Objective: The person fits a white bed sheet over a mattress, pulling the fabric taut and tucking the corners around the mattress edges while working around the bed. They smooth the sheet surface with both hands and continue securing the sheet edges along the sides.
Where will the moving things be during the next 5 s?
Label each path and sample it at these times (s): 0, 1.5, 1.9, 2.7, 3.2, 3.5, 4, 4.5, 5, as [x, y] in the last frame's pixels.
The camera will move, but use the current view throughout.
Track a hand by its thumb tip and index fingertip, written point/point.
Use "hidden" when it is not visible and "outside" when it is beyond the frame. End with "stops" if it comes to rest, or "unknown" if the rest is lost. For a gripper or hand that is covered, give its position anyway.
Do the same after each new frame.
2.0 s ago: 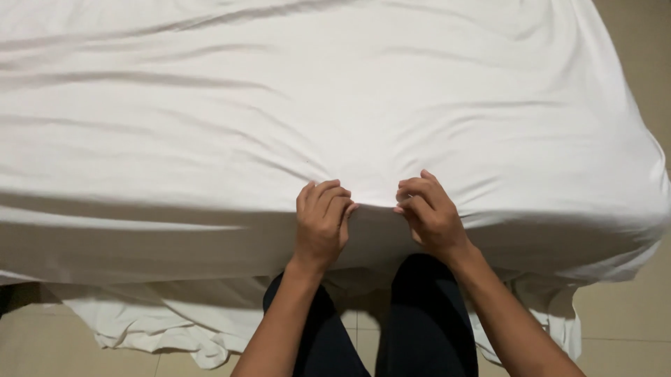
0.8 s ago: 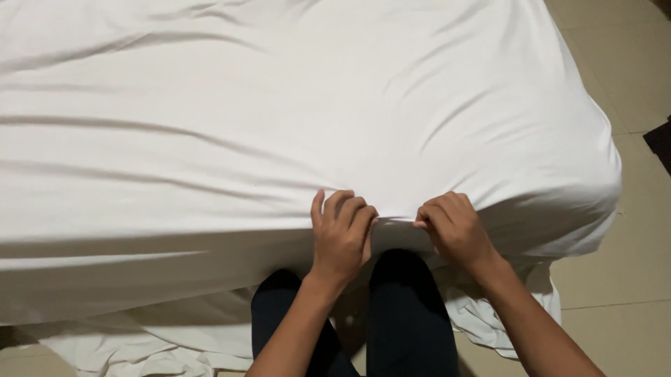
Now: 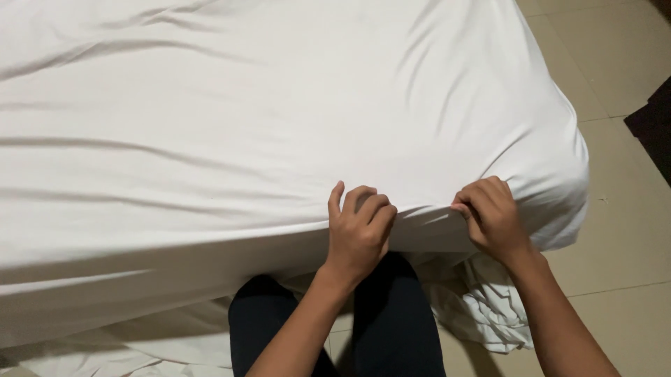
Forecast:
white bed sheet: [273, 131] [224, 141] [219, 150] [206, 151] [204, 150] [198, 154] [214, 132] [206, 128] [177, 119]
left hand: [389, 215]/[391, 211] [215, 225]/[208, 222] [215, 240]/[211, 237] [154, 241]/[147, 237] [136, 241]/[134, 236] [145, 255]/[141, 252] [182, 203]/[147, 167] [176, 203]/[144, 170] [173, 204]/[141, 175]
right hand: [451, 205]/[460, 202] [257, 217]/[261, 211] [272, 224]/[273, 223] [203, 223]/[210, 220] [196, 230]/[190, 222] [206, 233]/[203, 230] [185, 210]/[190, 154] [187, 213]/[183, 157] [177, 209]/[184, 153]

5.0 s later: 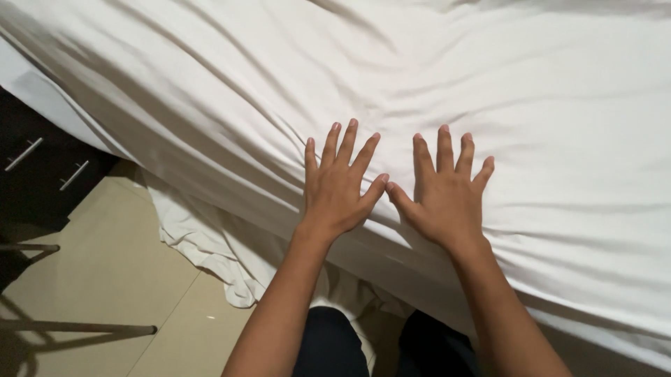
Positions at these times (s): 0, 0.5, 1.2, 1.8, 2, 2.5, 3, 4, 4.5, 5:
left hand: [386, 177]/[377, 134] [385, 126]/[352, 67] unknown
right hand: [386, 184]/[420, 137] [398, 138]/[431, 76] unknown

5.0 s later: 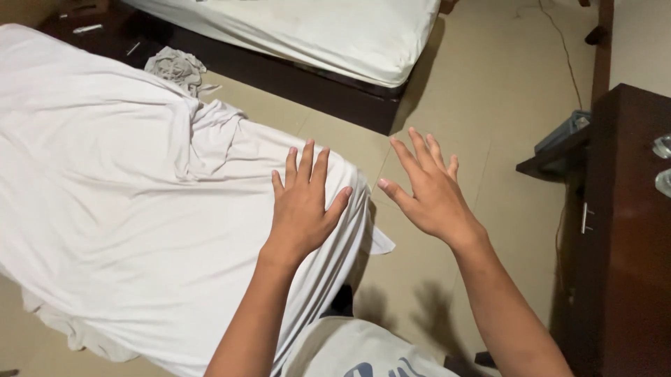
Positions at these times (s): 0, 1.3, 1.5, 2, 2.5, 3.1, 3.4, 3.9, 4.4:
left hand: [348, 192]/[323, 150] [457, 41]/[432, 11] [451, 19]/outside outside outside outside outside outside outside
right hand: [381, 185]/[394, 142] [478, 38]/[483, 4] [467, 14]/outside outside outside outside outside outside outside

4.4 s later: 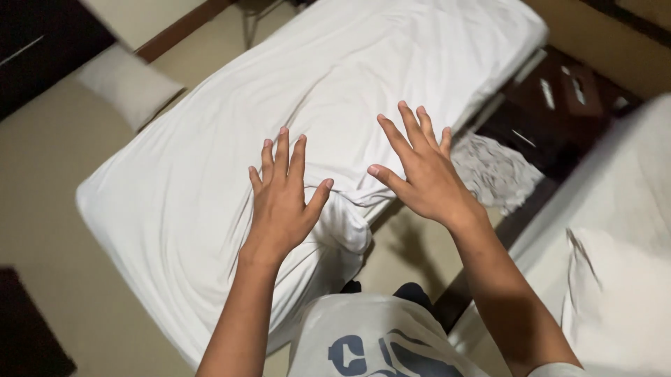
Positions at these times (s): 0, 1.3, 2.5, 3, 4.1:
white bed sheet: [304, 141] [304, 141] [305, 183] [312, 191] [323, 194]
left hand: [330, 184]/[301, 138] [361, 196]/[312, 186] [342, 210]/[320, 199] [330, 214]/[322, 202] [365, 213]/[353, 208]
right hand: [369, 172]/[380, 120] [372, 164]/[347, 123] [338, 206]/[325, 174] [344, 203]/[329, 173] [360, 200]/[344, 196]

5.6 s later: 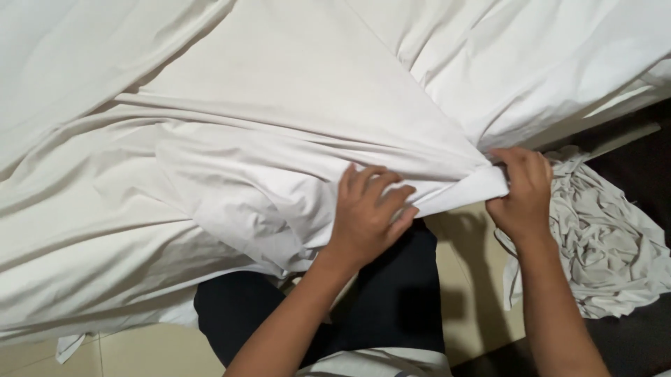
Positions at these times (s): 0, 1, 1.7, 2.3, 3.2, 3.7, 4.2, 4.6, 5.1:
white bed sheet: [304, 120] [219, 145] [215, 166] [178, 173] [163, 189] [153, 197] [174, 168] [183, 158] [188, 160]
left hand: [413, 209]/[408, 191] [237, 209]/[229, 198] [262, 255]/[256, 250] [163, 238]/[151, 231] [153, 243]/[147, 237] [162, 284]/[149, 280] [224, 215]/[207, 199] [224, 209]/[217, 211] [240, 204]/[227, 193]
right hand: [495, 175]/[498, 151] [275, 190]/[275, 180] [306, 225]/[312, 221] [202, 233]/[187, 211] [196, 221]/[198, 216] [202, 274]/[201, 270] [275, 170]/[264, 147] [278, 160]/[277, 156] [287, 166]/[291, 161]

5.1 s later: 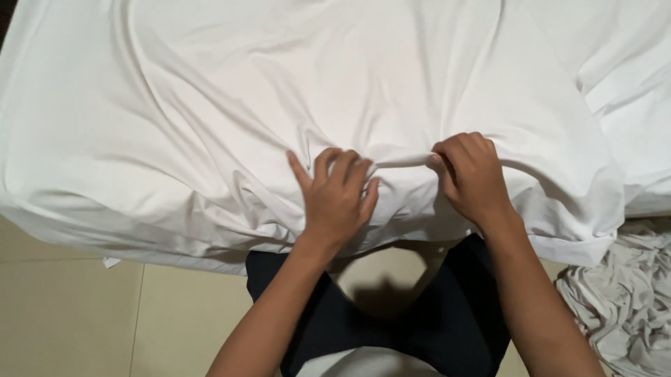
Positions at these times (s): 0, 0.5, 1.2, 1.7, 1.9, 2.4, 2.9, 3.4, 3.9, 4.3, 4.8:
white bed sheet: [335, 120] [357, 121] [434, 104] [456, 103] [471, 100] [495, 96] [506, 105] [486, 98] [370, 111] [340, 120] [313, 126]
left hand: [375, 181]/[366, 166] [388, 205]/[381, 195] [487, 190]/[487, 183] [511, 205]/[511, 186] [540, 201]/[542, 174] [580, 196]/[583, 187] [590, 207]/[598, 198] [530, 195]/[536, 161] [383, 189]/[373, 163] [368, 191]/[362, 183] [287, 200]/[289, 178]
right hand: [430, 157]/[436, 153] [448, 202]/[450, 196] [537, 186]/[544, 184] [569, 206]/[567, 194] [621, 192]/[619, 162] [618, 186]/[631, 188] [667, 229]/outside [561, 195]/[594, 164] [410, 182]/[421, 142] [411, 176]/[418, 174] [332, 205]/[337, 186]

